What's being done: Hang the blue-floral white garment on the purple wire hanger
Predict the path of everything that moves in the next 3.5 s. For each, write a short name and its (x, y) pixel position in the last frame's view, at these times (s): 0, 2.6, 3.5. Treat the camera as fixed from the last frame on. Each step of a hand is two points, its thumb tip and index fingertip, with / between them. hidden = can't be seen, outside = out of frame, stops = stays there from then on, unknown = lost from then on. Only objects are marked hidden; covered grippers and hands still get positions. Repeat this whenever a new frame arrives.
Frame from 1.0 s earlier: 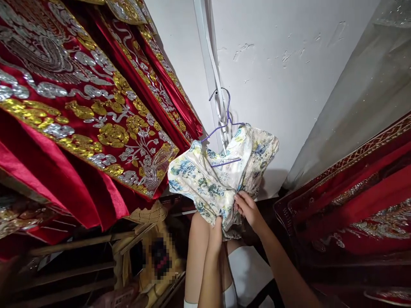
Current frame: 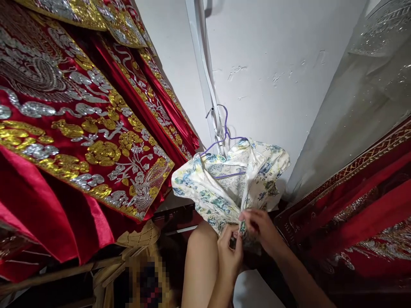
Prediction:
blue-floral white garment: (230, 188) (261, 253) (229, 215)
left hand: (239, 230)/(243, 232) (234, 260)/(244, 265) (201, 227)/(198, 229)

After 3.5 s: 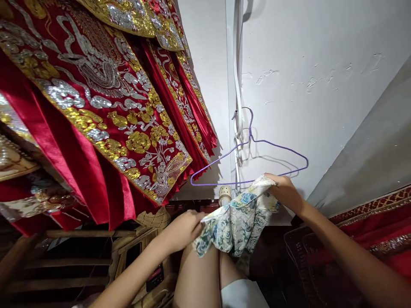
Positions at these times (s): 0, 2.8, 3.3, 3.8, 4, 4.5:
blue-floral white garment: (238, 219) (214, 223) (227, 201) (227, 203) (226, 200) (245, 197)
purple wire hanger: (250, 160) hidden (239, 155) stops
right hand: (268, 186)/(268, 190) (233, 231)/(231, 199) (247, 237)/(240, 239) (246, 231)/(248, 250) (242, 231)/(245, 248) (237, 229)/(235, 243)

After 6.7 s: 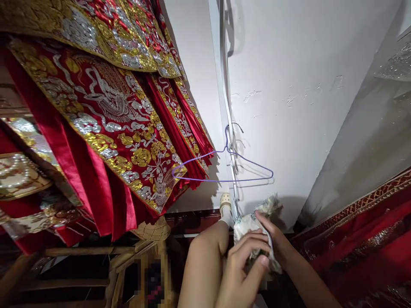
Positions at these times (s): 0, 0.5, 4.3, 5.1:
blue-floral white garment: (256, 233) (248, 240) (223, 268) (220, 272)
purple wire hanger: (226, 165) (226, 165) (219, 244) (217, 245)
left hand: (266, 256)/(271, 254) (233, 248)/(224, 260) (240, 232)/(233, 224) (231, 221)/(231, 215)
right hand: (250, 214)/(252, 231) (244, 207)/(239, 210) (248, 235)/(237, 219) (258, 270)/(241, 246)

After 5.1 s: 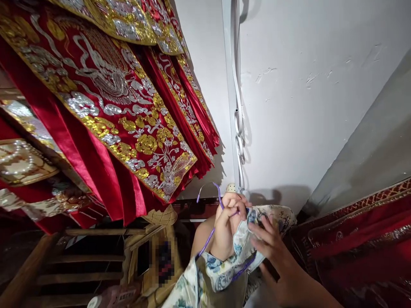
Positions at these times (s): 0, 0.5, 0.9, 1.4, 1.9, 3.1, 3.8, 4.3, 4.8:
blue-floral white garment: (228, 261) (217, 260) (240, 182) (244, 194) (240, 200) (250, 187) (233, 183) (245, 216) (255, 227)
purple wire hanger: (225, 235) (238, 218) (253, 141) (246, 151) stops
left hand: (240, 212)/(240, 206) (244, 182)/(251, 183) (204, 198)/(228, 189) (243, 235)/(235, 221) (249, 241)/(242, 227) (245, 219)/(244, 210) (173, 171)/(177, 171) (205, 210)/(210, 207) (280, 240)/(287, 250)
right hand: (265, 260)/(250, 237) (265, 228)/(259, 200) (267, 167)/(274, 136) (256, 230)/(260, 236) (254, 230)/(264, 246) (249, 169)/(246, 179) (262, 203)/(264, 214) (256, 237)/(261, 251) (269, 206)/(267, 230)

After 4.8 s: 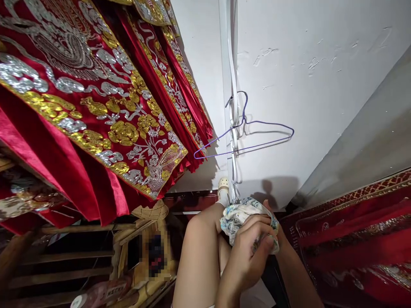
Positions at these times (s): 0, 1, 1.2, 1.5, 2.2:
blue-floral white garment: (247, 221) (246, 224) (249, 223) (239, 205) (243, 203)
left hand: (273, 234)/(280, 243) (217, 238)/(215, 241) (204, 212)/(205, 210) (207, 201)/(201, 204) (193, 184)/(194, 182)
right hand: (263, 199)/(259, 222) (246, 197)/(247, 198) (263, 214)/(258, 208) (247, 156)/(242, 154) (275, 177)/(267, 173)

